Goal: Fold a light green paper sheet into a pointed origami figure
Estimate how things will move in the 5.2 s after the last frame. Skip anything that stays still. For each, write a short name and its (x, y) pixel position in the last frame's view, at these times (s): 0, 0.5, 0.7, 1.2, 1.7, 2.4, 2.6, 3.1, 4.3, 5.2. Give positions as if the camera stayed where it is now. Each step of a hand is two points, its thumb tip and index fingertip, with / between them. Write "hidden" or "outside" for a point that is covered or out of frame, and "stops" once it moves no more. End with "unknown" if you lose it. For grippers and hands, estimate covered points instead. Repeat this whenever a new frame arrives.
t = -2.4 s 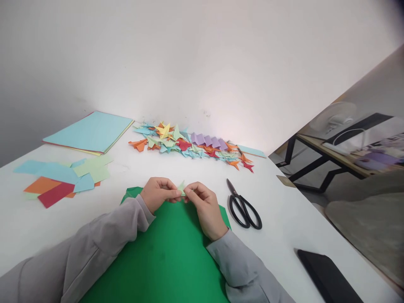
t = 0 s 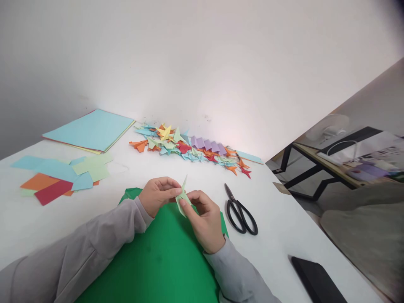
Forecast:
light green origami figure: (183, 199) (181, 206) (180, 207) (180, 206) (180, 207) (179, 208) (179, 208) (179, 208) (181, 196) (182, 199)
left hand: (185, 189)/(179, 188) (186, 198)/(182, 195) (186, 200)/(186, 194) (186, 201)/(187, 193) (187, 203)/(182, 198) (186, 205)/(187, 196) (186, 205)/(187, 197) (186, 206)/(188, 196) (180, 198)/(188, 197) (180, 200)/(183, 198)
right hand: (183, 198)/(184, 203) (186, 196)/(186, 201) (187, 195)/(188, 204) (186, 195)/(186, 204) (190, 192)/(184, 202) (189, 194)/(185, 203) (190, 194)/(185, 203) (191, 193)/(187, 204) (183, 200)/(183, 196) (183, 200)/(182, 200)

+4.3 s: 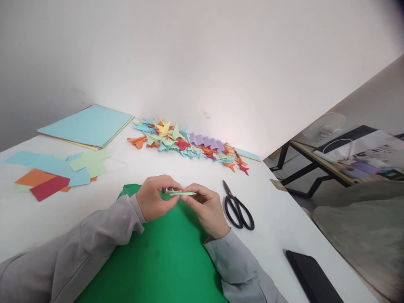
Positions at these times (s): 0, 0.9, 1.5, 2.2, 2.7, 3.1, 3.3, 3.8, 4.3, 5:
left hand: (178, 195)/(187, 193) (178, 196)/(182, 194) (178, 196)/(182, 198) (177, 194)/(181, 197) (176, 192)/(181, 197) (176, 192)/(181, 197) (176, 191)/(181, 197) (176, 191)/(181, 197) (176, 193)/(179, 196) (180, 194)/(184, 184)

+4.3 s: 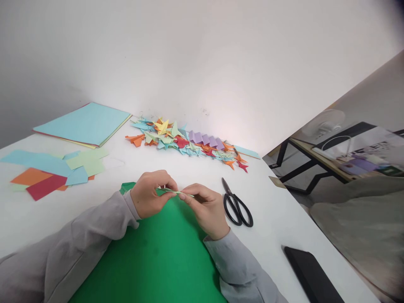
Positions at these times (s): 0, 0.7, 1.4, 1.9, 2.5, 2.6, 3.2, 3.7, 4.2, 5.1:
left hand: (175, 191)/(178, 194) (178, 191)/(183, 182) (177, 193)/(182, 188) (176, 189)/(181, 183) (177, 191)/(180, 188) (177, 190)/(180, 188) (179, 195)/(182, 191) (178, 190)/(180, 189) (178, 192)/(178, 184) (176, 192)/(184, 174)

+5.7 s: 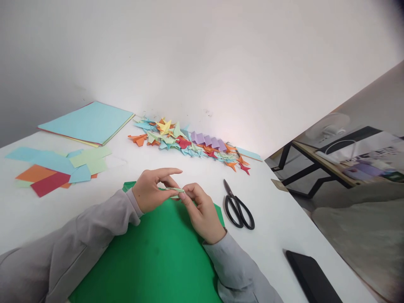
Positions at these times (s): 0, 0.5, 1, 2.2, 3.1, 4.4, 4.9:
light green origami figure: (176, 190) (178, 195) (183, 189) (188, 197) (181, 189) (177, 188) (177, 188)
left hand: (179, 191)/(183, 172) (181, 187)/(182, 171) (189, 201)/(181, 187) (184, 206)/(180, 208) (182, 196)/(172, 197) (183, 191)/(179, 193) (181, 192)/(178, 193)
right hand: (181, 193)/(180, 195) (181, 194)/(178, 200) (186, 190)/(180, 188) (178, 197)/(185, 204) (187, 191)/(191, 186) (185, 192)/(192, 188) (184, 194)/(185, 193)

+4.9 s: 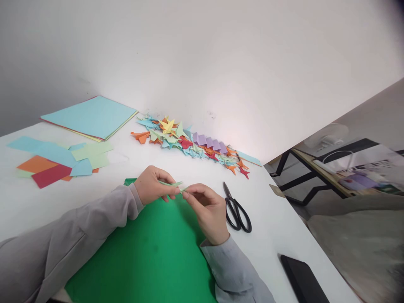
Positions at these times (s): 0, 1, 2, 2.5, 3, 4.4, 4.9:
light green origami figure: (178, 187) (177, 188) (176, 192) (176, 191) (176, 192) (175, 190) (178, 197)
right hand: (185, 193)/(186, 193) (188, 191)/(188, 189) (180, 197)/(181, 200) (179, 203)/(178, 197) (179, 200)/(178, 198) (181, 195)/(179, 199) (182, 191)/(184, 199)

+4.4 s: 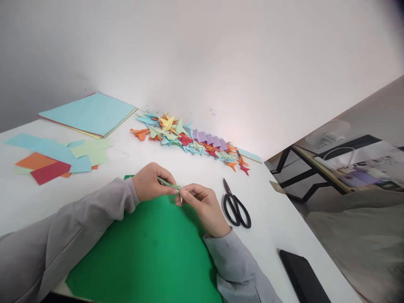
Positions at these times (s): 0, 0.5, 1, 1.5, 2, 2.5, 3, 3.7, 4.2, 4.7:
right hand: (181, 191)/(179, 196) (182, 187)/(183, 195) (189, 184)/(191, 179) (182, 189)/(182, 184) (182, 189)/(179, 187) (183, 189)/(182, 182) (184, 188)/(181, 184) (187, 184)/(187, 181) (193, 179)/(185, 185) (180, 190)/(181, 185)

